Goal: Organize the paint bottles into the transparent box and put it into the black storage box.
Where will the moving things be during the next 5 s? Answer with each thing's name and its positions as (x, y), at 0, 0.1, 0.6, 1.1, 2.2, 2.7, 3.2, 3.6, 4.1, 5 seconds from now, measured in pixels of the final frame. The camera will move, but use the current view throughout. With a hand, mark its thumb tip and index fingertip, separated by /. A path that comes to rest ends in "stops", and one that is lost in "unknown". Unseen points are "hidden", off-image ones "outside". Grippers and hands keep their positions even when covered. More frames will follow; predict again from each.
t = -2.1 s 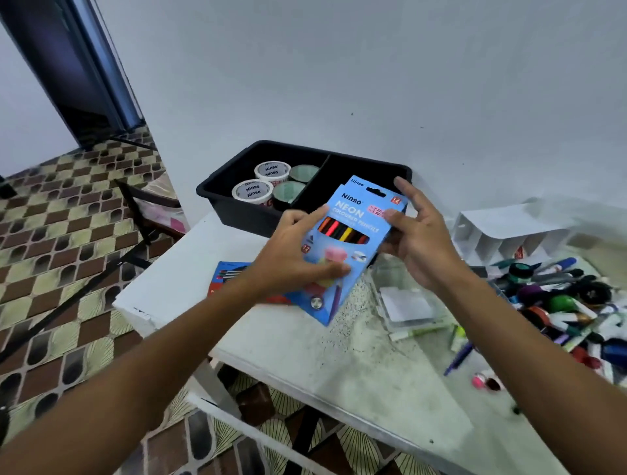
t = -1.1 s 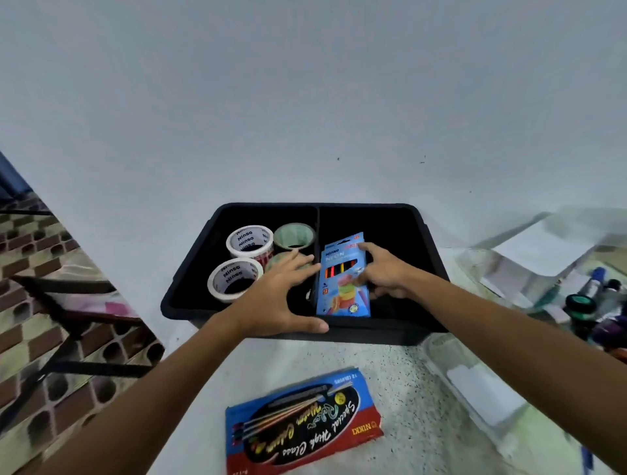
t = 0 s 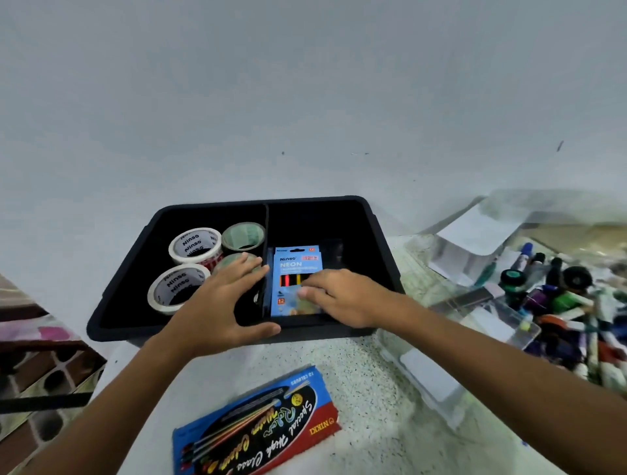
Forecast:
clear plastic crayon tray: hidden hidden outside outside outside (613, 263) (487, 372) outside (434, 461) outside
left hand: (279, 326)/(267, 261) (282, 321)/(268, 262) (287, 316)/(266, 274) (573, 341)/(557, 303) outside (605, 296)/(600, 221) (511, 426)/(484, 325) outside/(434, 456) outside/(428, 429) (486, 358)/(497, 334)
right hand: (297, 288)/(301, 294) (315, 301)/(314, 291) (387, 327)/(373, 301) outside/(622, 299) outside outside (558, 433)/(516, 343) outside/(463, 453) outside/(471, 432) outside/(593, 331)

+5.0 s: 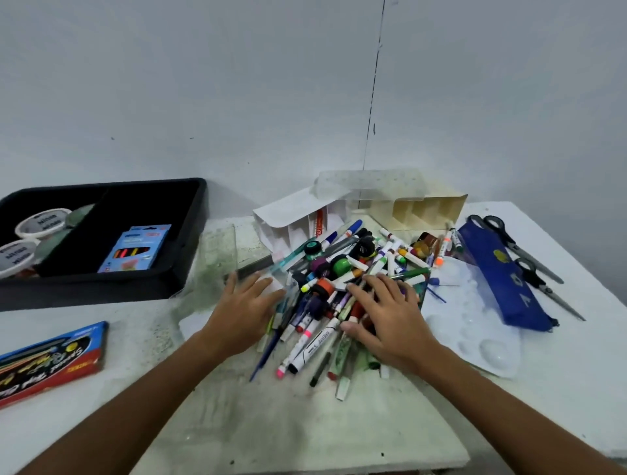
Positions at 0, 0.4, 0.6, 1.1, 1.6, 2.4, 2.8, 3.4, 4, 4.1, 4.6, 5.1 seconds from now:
dark green crayon: hidden hidden hidden (333, 254) (276, 287) (135, 369) (120, 393) (118, 407) (107, 413) (111, 412) (117, 409) (113, 423)
ochre crayon: hidden hidden hidden (372, 260) (311, 274) (171, 355) (142, 389) (127, 406) (132, 408) (133, 405) (135, 404) (130, 416)
left hand: (268, 316)/(279, 295) (338, 292)/(336, 277) (342, 292)/(342, 286) (342, 253)/(347, 240) (271, 294)/(275, 282) (116, 368)/(120, 352) (109, 386)/(118, 367) (105, 393)/(116, 373) (89, 440)/(112, 394) (93, 434)/(117, 389) (100, 428)/(122, 386) (213, 341)/(218, 327)
right hand: (344, 315)/(350, 290) (361, 271)/(362, 263) (355, 280)/(357, 271) (373, 245)/(366, 235) (311, 276)/(302, 266) (162, 347)/(176, 338) (127, 372)/(128, 371) (110, 387)/(110, 393) (107, 401)/(118, 380) (114, 400)/(124, 380) (115, 404)/(122, 388) (237, 314)/(240, 304)

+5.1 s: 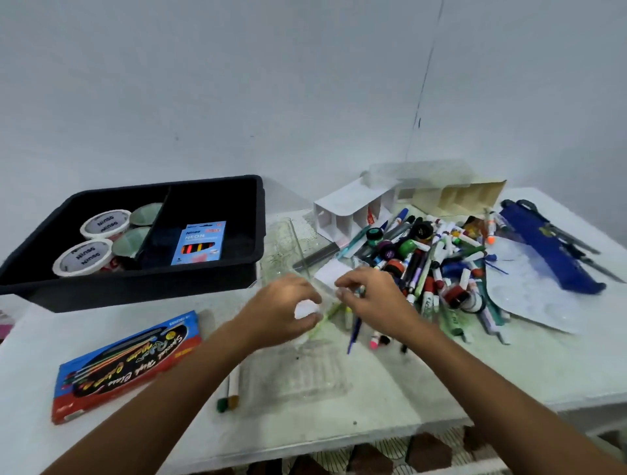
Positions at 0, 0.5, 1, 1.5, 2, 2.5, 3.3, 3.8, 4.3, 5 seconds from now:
blue crayon: hidden hidden (433, 231) (443, 216) (417, 226) (334, 268) (237, 385) (236, 397) stops
light green crayon: hidden hidden hidden hidden (440, 242) (358, 261) (251, 381) (251, 391) stops
left hand: (322, 314)/(316, 304) (371, 278)/(365, 270) (415, 244)/(411, 235) (432, 228)/(429, 206) (409, 241)/(409, 219) (329, 273)/(328, 253) (243, 378)/(246, 357) (249, 382)/(249, 359) (267, 350)/(268, 338) (414, 300)/(413, 282)
right hand: (337, 290)/(334, 282) (451, 244)/(443, 241) (424, 240)/(424, 238) (453, 228)/(445, 221) (436, 243)/(431, 243) (354, 254)/(348, 247) (260, 363)/(253, 360) (248, 375)/(250, 363) (277, 340)/(269, 332) (457, 276)/(453, 269)

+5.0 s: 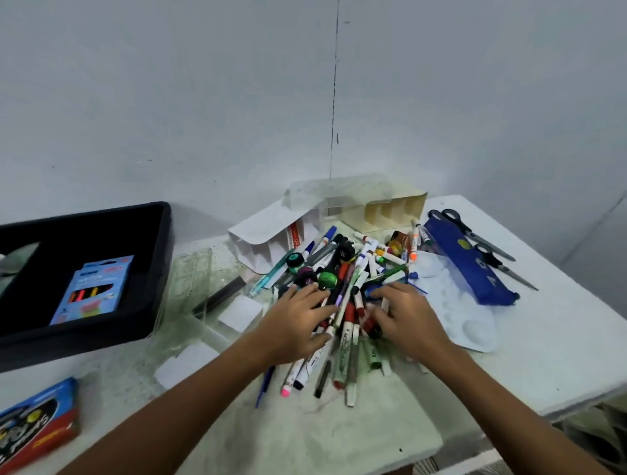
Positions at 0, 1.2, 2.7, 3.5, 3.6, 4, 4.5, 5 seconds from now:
red crayon: hidden (355, 266) (150, 459) outside outside outside stops
brown crayon: hidden (381, 258) (161, 448) (161, 468) (160, 470) outside stops
left hand: (328, 335)/(331, 312) (356, 267)/(362, 260) (138, 442)/(140, 428) outside/(145, 456) outside/(146, 453) (200, 393)/(205, 369) (345, 308)/(345, 291) (371, 295)/(369, 276)
right hand: (371, 304)/(369, 296) (382, 259)/(379, 255) (164, 435)/(159, 426) (157, 450)/(152, 448) (149, 455)/(150, 445) (226, 359)/(229, 358) (407, 282)/(399, 282) (393, 300)/(385, 275)

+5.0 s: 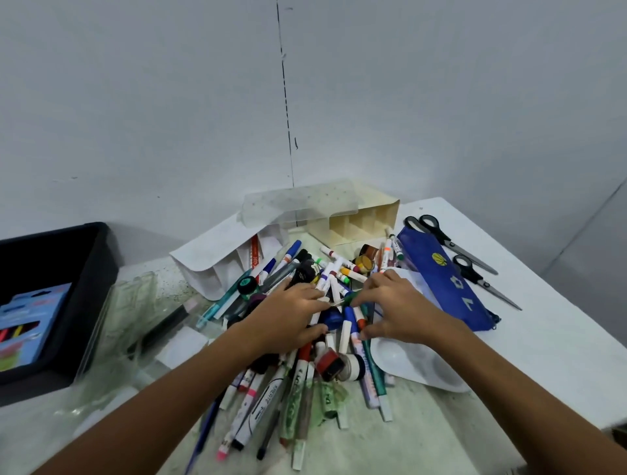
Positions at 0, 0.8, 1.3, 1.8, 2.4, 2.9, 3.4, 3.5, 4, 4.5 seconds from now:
orange crayon: hidden (341, 286) (298, 297) (219, 345) outside outside outside outside outside outside
yellow crayon: hidden hidden hidden (271, 330) outside outside outside outside outside outside
left hand: (329, 327)/(331, 301) (343, 283)/(339, 279) (296, 295)/(297, 284) (211, 346)/(211, 334) outside outside outside outside outside outside
right hand: (355, 331)/(348, 300) (347, 303)/(346, 297) (335, 330)/(343, 320) (262, 317)/(258, 305) outside outside outside outside outside outside/(128, 452)

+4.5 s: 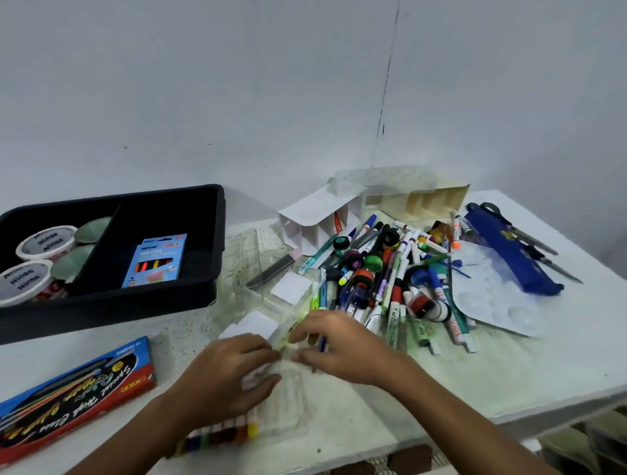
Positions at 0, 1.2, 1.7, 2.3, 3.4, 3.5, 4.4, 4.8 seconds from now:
black crayon: hidden hidden (410, 264) (319, 286) (262, 411) (262, 412) (264, 410) hidden
white crayon: hidden hidden (427, 235) (341, 272) (273, 409) (274, 410) (274, 407) hidden
left hand: (282, 373)/(281, 363) (411, 275)/(409, 254) (409, 262)/(412, 255) (318, 279)/(317, 271) (267, 396)/(268, 377) (268, 403)/(270, 384) (320, 327)/(318, 313) (391, 296)/(392, 266)
right hand: (288, 351)/(287, 340) (415, 246)/(409, 233) (421, 233)/(428, 229) (337, 258)/(339, 254) (274, 387)/(270, 381) (276, 386)/(270, 382) (341, 298)/(336, 293) (414, 294)/(406, 273)

